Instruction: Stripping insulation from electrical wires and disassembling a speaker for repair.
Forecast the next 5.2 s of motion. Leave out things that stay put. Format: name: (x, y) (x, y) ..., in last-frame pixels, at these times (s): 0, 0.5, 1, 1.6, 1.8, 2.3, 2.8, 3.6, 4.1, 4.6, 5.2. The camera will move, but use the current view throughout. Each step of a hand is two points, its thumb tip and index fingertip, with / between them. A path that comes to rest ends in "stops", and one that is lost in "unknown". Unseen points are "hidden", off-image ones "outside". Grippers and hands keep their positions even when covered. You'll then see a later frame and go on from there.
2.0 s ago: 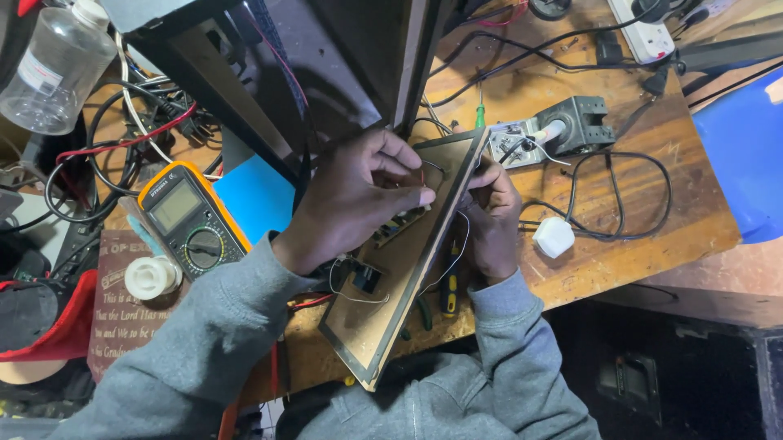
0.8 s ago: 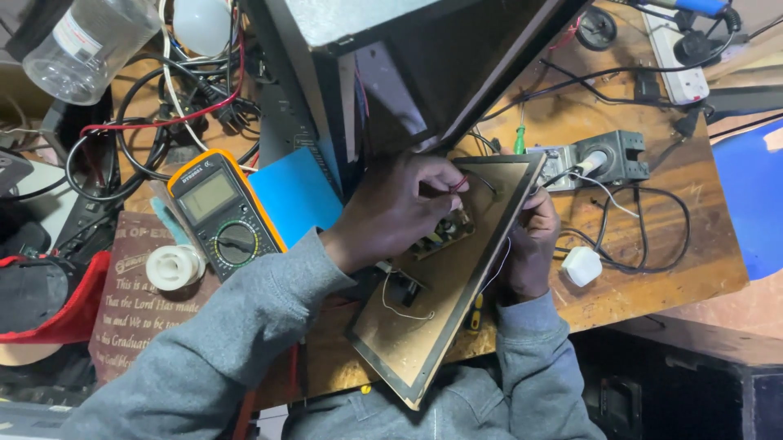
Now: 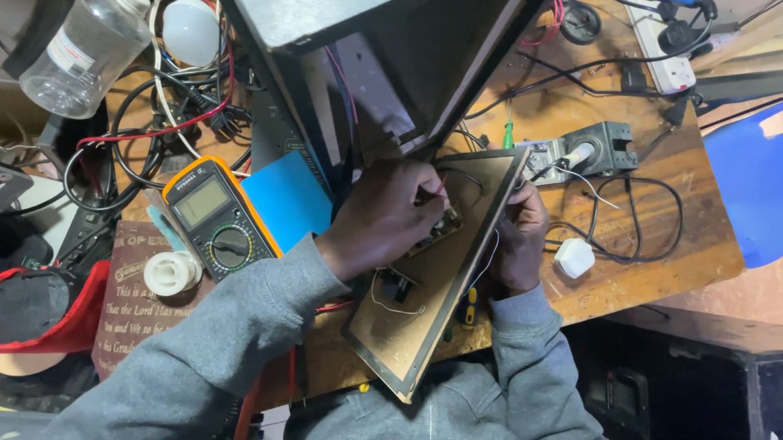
black speaker back panel with circuit board: (437, 271) (448, 272) (450, 275) (445, 257) (444, 258) (433, 256) (442, 268) (442, 273) (447, 265) (460, 263) (453, 265)
green-handled pliers: (448, 330) (448, 330) (448, 330) (448, 330) (448, 330) (448, 330) (449, 299) (595, 322) (539, 235) (522, 238) (514, 221)
black power cable: (462, 176) (471, 175) (464, 185) (496, 188) (498, 189) (513, 169) (513, 169) (513, 169) (519, 156) (524, 160) (522, 165)
left hand: (448, 193)/(429, 218) (447, 199)/(426, 219) (447, 208)/(444, 210) (455, 192)/(459, 174) (496, 203)/(480, 174) (471, 172)/(457, 172) (462, 174)/(450, 198) (510, 207)/(479, 181) (485, 179)/(476, 191) (490, 180)/(480, 185) (493, 190)/(482, 194)
right hand: (494, 204)/(511, 208) (489, 201)/(508, 206) (488, 202)/(505, 211) (473, 197)/(485, 191) (475, 195)/(481, 184) (491, 279)/(490, 280) (402, 336)/(414, 308) (533, 313)/(516, 313) (471, 232)/(477, 247) (472, 238)/(478, 258) (470, 213)/(471, 243)

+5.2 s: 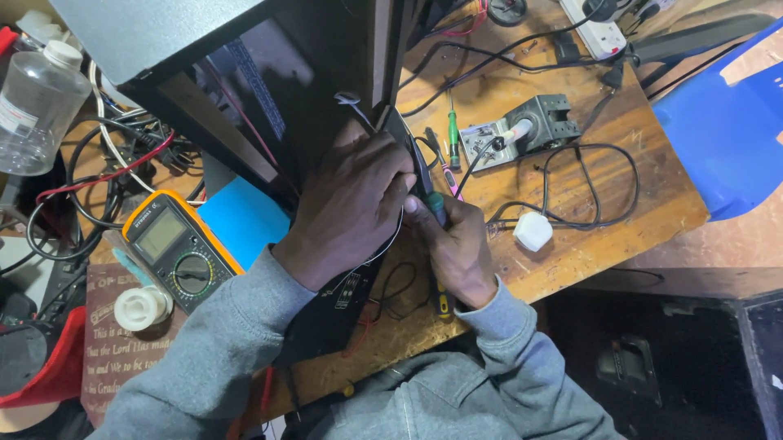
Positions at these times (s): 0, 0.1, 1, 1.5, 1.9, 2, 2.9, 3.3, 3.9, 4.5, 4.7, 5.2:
green-handled pliers: (431, 202) (433, 204) (442, 204) (439, 195) (444, 199) (450, 202) (475, 255) (466, 265) (476, 273) stops
black power cable: (426, 147) (425, 147) (441, 152) (439, 154) (438, 152) (439, 152) (474, 137) (483, 142) (558, 160) (632, 203) (594, 224) (491, 195)
left hand: (415, 176)/(406, 181) (411, 177)/(406, 185) (424, 192)/(418, 182) (420, 181)/(424, 185) (425, 180)/(417, 192) (422, 177)/(412, 195) (436, 151)/(475, 129) (458, 121)/(462, 131) (514, 171)/(537, 167) (618, 210)/(622, 203) (588, 246)/(581, 232) (479, 229)/(470, 224)
right hand: (411, 203)/(420, 232) (409, 205)/(420, 233) (423, 204)/(437, 219) (423, 196)/(438, 198) (425, 203)/(436, 219) (429, 209)/(441, 227) (463, 261)/(480, 263) (457, 276)/(480, 274) (562, 192)/(574, 165) (650, 201)/(612, 221) (601, 217)/(578, 231) (524, 146)/(512, 119)

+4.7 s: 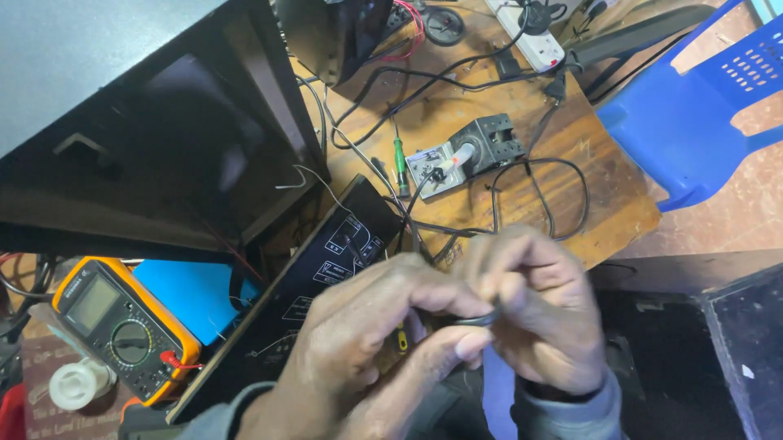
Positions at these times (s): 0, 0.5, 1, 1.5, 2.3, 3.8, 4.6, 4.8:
soldering iron with clear handle: (453, 161) (457, 164) (506, 228) (458, 278) (464, 271) (469, 283) stops
black power cable: (471, 319) (394, 260) (366, 250) (367, 266) (361, 262) (387, 267) (396, 260) (397, 259)
left hand: (477, 333)/(476, 311) (393, 293)/(388, 285) (364, 282)/(367, 258) (362, 285)/(367, 266) (351, 289)/(356, 278) (390, 276)/(395, 264) (401, 268)/(397, 260) (399, 266)/(393, 262)
right hand: (504, 284)/(492, 292) (461, 177)/(444, 151) (519, 246)/(532, 245) (469, 311)/(474, 263) (467, 302)/(471, 261) (476, 305)/(483, 267) stops

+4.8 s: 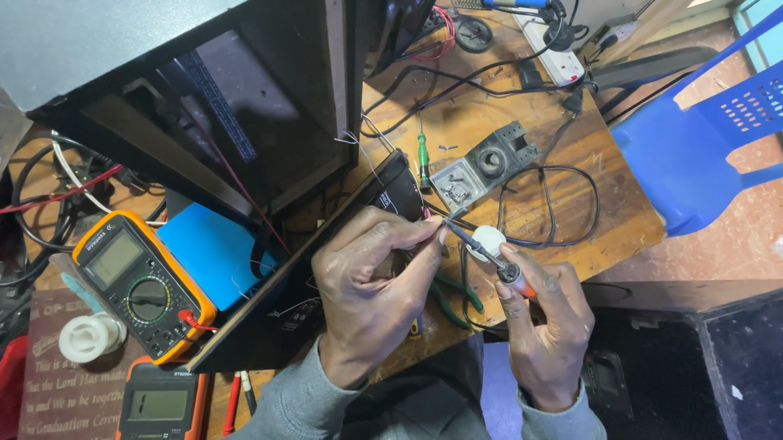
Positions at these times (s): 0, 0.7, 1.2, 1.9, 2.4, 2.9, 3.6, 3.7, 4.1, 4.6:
green-handled pliers: (453, 295) (453, 295) (453, 295) (453, 295) (473, 304) (552, 312) (485, 308) (483, 308) (471, 310) (469, 315)
soldering iron with clear handle: (497, 263) (514, 228) (480, 183) (459, 186) stops
black power cable: (443, 222) (441, 218) (449, 232) (440, 239) (429, 244) (441, 245) (451, 246) (449, 245) (437, 248) (433, 251)
left hand: (443, 230)/(440, 223) (437, 235)/(435, 219) (441, 244)/(441, 235) (430, 253)/(430, 247) (424, 258)/(426, 241) (439, 256)/(435, 248) (444, 256)/(445, 249) (440, 256)/(442, 249) (429, 256)/(432, 247) (432, 260)/(433, 250)
right hand: (502, 282)/(511, 250) (504, 250)/(503, 218) (470, 183)/(484, 168) (460, 244)/(468, 235) (483, 318)/(492, 322) (526, 320)/(514, 316) (465, 313)/(471, 315) (463, 313)/(470, 317) (452, 318)/(466, 342) (453, 326)/(470, 364)

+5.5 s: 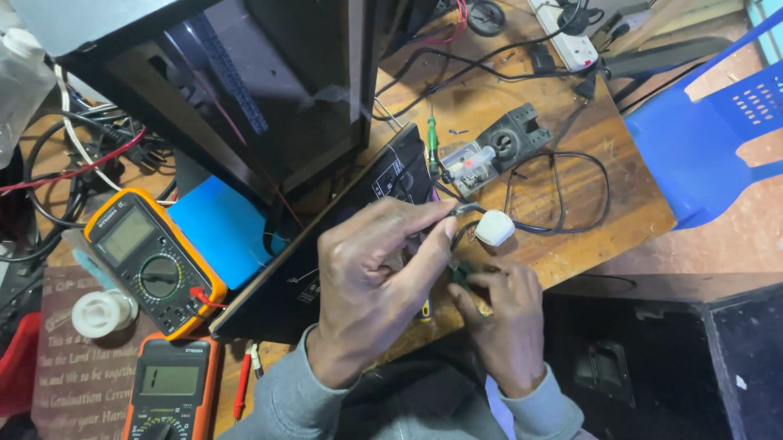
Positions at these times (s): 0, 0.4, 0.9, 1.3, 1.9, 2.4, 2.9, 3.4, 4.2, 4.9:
black power cable: (462, 209) (485, 237) (432, 234) (434, 241) (441, 237) (432, 229) (449, 233) (452, 229) (397, 219) (414, 234)
left hand: (452, 222)/(455, 201) (479, 245)/(482, 227) (445, 248)/(446, 244) (456, 261)/(451, 255) (463, 258)/(461, 256) (437, 243)/(440, 242) (468, 249)/(467, 247) (468, 242)/(464, 241) (406, 232)/(409, 227) (412, 241)/(431, 243)
right hand: (456, 286)/(474, 279) (488, 239)/(505, 232) (466, 263)/(473, 252) (471, 266)/(516, 263) (474, 256)/(525, 262) (497, 246)/(543, 239) (477, 247)/(515, 259) (473, 244)/(510, 249) (463, 230)/(468, 217) (436, 273)/(441, 252)

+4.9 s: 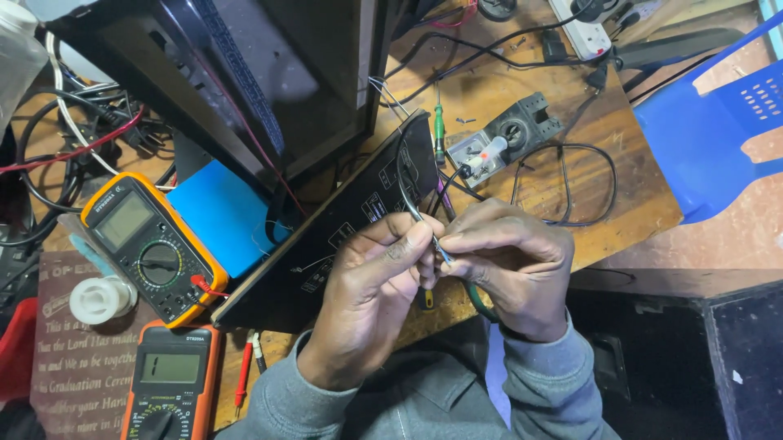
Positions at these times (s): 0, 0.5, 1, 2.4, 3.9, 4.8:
green-handled pliers: (477, 296) (477, 296) hidden hidden hidden (512, 290)
black power cable: (423, 225) (424, 222) (426, 213) (452, 251) (437, 242) (384, 229)
left hand: (422, 232)/(440, 235) (422, 238)/(399, 201) (411, 255)/(418, 239) (452, 262)/(446, 252) (437, 271)/(439, 252) (362, 233)/(372, 229)
right hand: (445, 266)/(451, 245) (442, 236)/(441, 229) (435, 255)/(431, 250) (469, 263)/(478, 253) (464, 259)/(466, 260) (505, 298)/(512, 279)

